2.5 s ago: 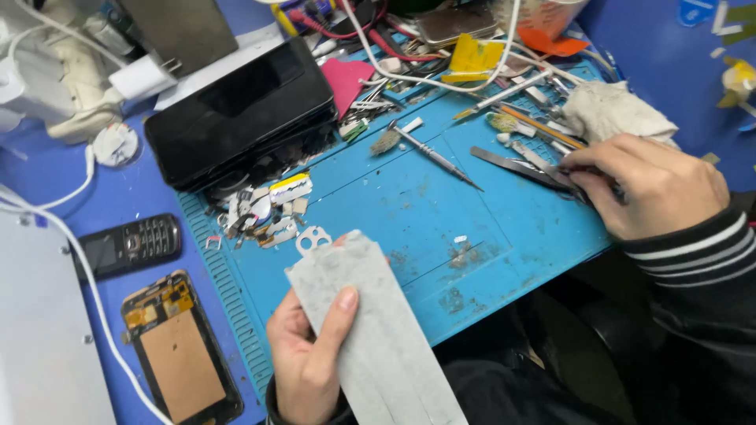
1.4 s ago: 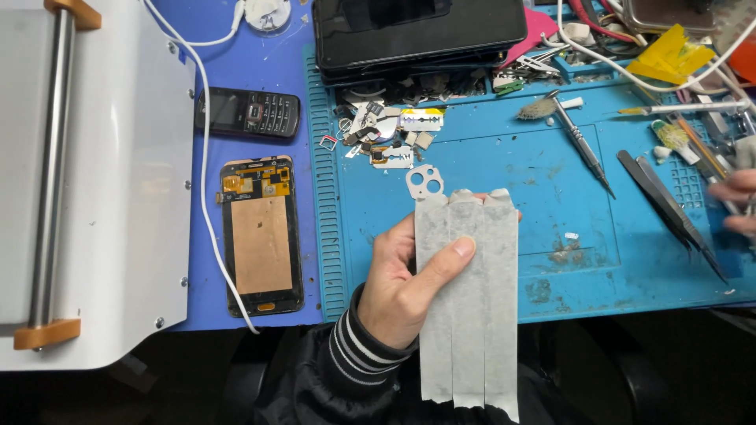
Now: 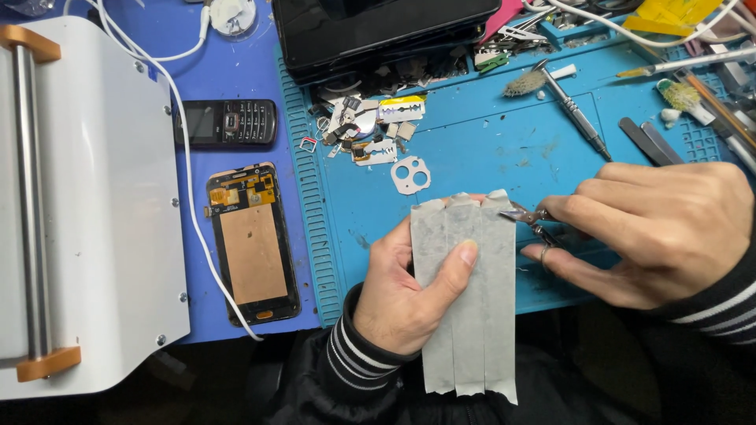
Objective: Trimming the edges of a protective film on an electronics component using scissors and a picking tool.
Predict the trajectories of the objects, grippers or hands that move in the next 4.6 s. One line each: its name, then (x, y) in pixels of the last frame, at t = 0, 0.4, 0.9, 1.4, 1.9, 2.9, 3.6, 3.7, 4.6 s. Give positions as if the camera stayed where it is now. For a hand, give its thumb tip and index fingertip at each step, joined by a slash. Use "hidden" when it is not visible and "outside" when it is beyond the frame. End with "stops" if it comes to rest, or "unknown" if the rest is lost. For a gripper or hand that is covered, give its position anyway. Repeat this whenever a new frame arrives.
phone screen covered in masking tape: (465, 295) (465, 300) (468, 307) stops
small steel scissors: (537, 223) (541, 223) (552, 233) (558, 234) (564, 228) (555, 232) (556, 225) (558, 225) (590, 206)
left hand: (472, 258)/(478, 207) (471, 262)/(480, 209) (480, 267)/(494, 226) (480, 269)/(494, 236) (478, 269)/(490, 241) (481, 274)/(489, 256) (479, 273)/(485, 257) (479, 274)/(488, 252) (479, 273)/(488, 249)
right hand: (545, 247)/(562, 217) (548, 246)/(563, 214) (577, 261)/(568, 224) (591, 258)/(571, 225) (593, 246)/(576, 221) (584, 257)/(561, 217) (587, 240)/(562, 215) (587, 238)/(561, 213) (607, 255)/(583, 185)

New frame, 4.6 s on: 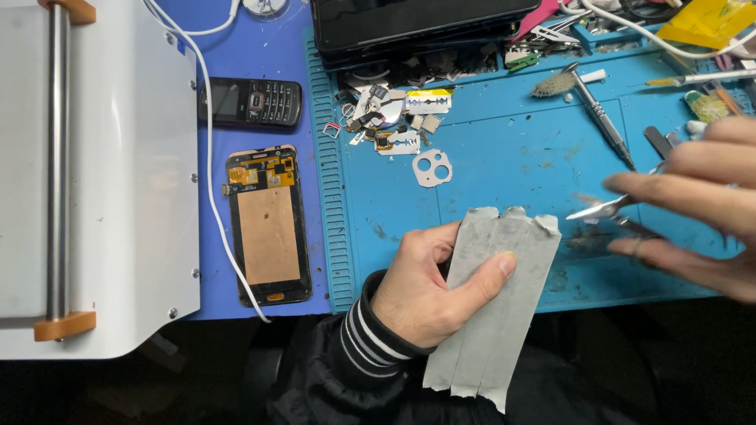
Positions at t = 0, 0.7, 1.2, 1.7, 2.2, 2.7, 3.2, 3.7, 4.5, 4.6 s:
small steel scissors: (614, 211) (585, 233) (570, 234) (564, 238) (574, 226) (570, 233) (554, 234) (562, 229) (554, 235) (553, 235)
right hand: (628, 262)/(608, 190) (606, 264)/(584, 214) (600, 260)/(577, 210) (597, 253)/(567, 214) (603, 239)/(560, 205) (592, 262)/(568, 208) (576, 260)/(558, 207) (587, 262)/(562, 226) (572, 267)/(560, 212) (572, 267)/(560, 213)

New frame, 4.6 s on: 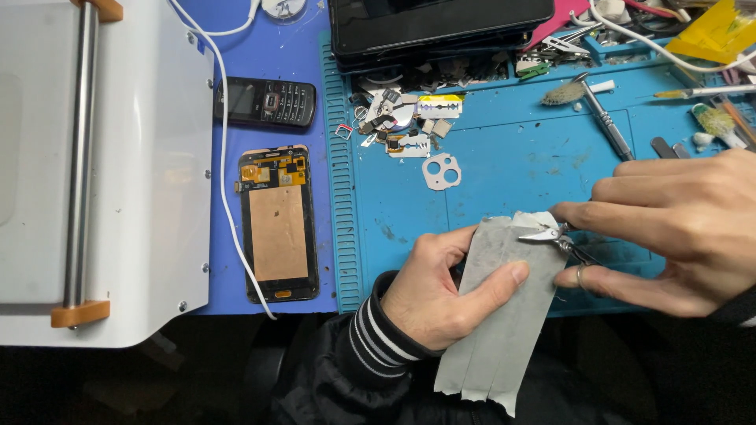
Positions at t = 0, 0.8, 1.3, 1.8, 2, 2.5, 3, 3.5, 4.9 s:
small steel scissors: (562, 240) (561, 237) (562, 234) (592, 244) (575, 247) (572, 244) (582, 244) (575, 245) (561, 251)
left hand: (516, 277)/(526, 247) (514, 274)/(527, 239) (514, 276)/(525, 251) (521, 280)/(533, 250) (525, 284)/(533, 251) (523, 282)/(530, 260) (523, 281)/(529, 260) (526, 285)/(534, 260) (530, 290)/(538, 270)
right hand: (580, 272)/(569, 218) (575, 273)/(569, 221) (580, 276)/(574, 225) (609, 290)/(590, 229) (595, 281)/(577, 227) (596, 277)/(574, 230) (603, 268)/(575, 229) (600, 271)/(577, 239) (587, 285)/(560, 235)

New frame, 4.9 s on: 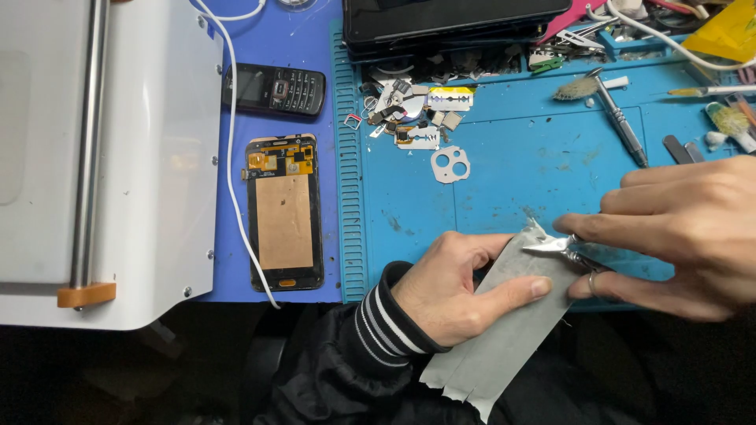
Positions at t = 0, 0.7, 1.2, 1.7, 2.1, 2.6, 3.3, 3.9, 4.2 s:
small steel scissors: (569, 249) (564, 247) (553, 247) (559, 241) (585, 240) (596, 250) (605, 248) (637, 260) (606, 258)
left hand: (538, 286)/(546, 266) (539, 290)/(545, 271) (537, 293)/(541, 283) (541, 287)/(549, 263) (539, 292)/(556, 252) (542, 302)/(565, 264) (543, 300)/(564, 265) (538, 297)/(557, 260) (541, 302)/(558, 274)
right hand: (594, 283)/(568, 232) (594, 281)/(571, 241) (573, 285)/(565, 229) (577, 281)/(574, 237) (603, 287)/(599, 242) (617, 305)/(604, 249) (630, 278)/(609, 247) (648, 327)/(629, 273) (629, 312)/(614, 264)

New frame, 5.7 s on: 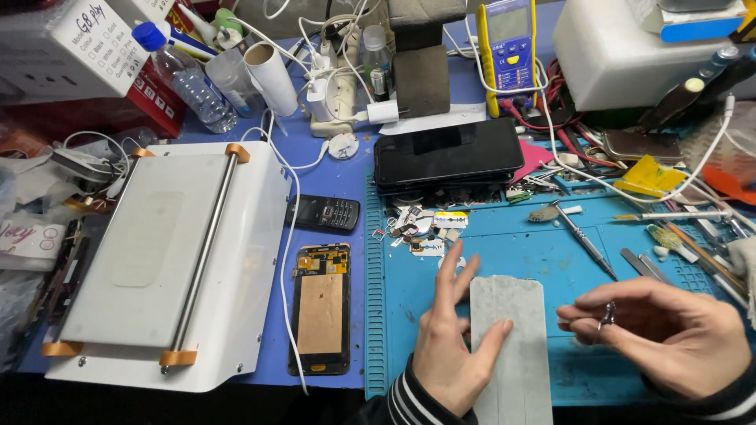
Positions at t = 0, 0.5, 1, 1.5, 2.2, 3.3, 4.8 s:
small steel scissors: (608, 316) (564, 340) (589, 370) (708, 311) (709, 320) (689, 325) (689, 325)
left hand: (505, 326)/(455, 242) (498, 346)/(526, 311) (523, 366)/(522, 356) (535, 363)/(536, 353) (535, 364)/(527, 346) (537, 358)/(519, 324) (502, 340)/(496, 321)
right hand: (601, 329)/(587, 296) (534, 343)/(530, 311) (564, 383)/(535, 324) (723, 324)/(710, 281) (730, 288)/(737, 262) (626, 378)/(592, 351) outside

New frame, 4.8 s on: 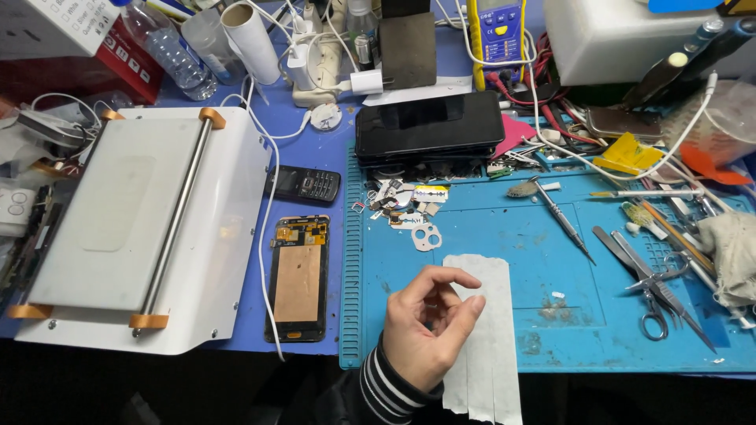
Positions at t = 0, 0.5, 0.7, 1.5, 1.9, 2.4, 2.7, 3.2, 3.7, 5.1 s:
phone screen covered in masking tape: (481, 334) (481, 334) (483, 341) outside (509, 276) (470, 333) (497, 353) (498, 342) (506, 342) (501, 347)
small steel scissors: (648, 289) (648, 289) (648, 289) (648, 289) (648, 289) (648, 289) (648, 289) (648, 289) (648, 289) (616, 279)
left hand: (478, 306)/(474, 288) (427, 390)/(445, 400) (458, 383)/(454, 418) outside/(473, 422) (413, 283)/(434, 240) (476, 306)/(481, 305) (493, 318)/(507, 320) (497, 312)/(510, 281) (495, 315)/(508, 305) (495, 317)/(506, 309)

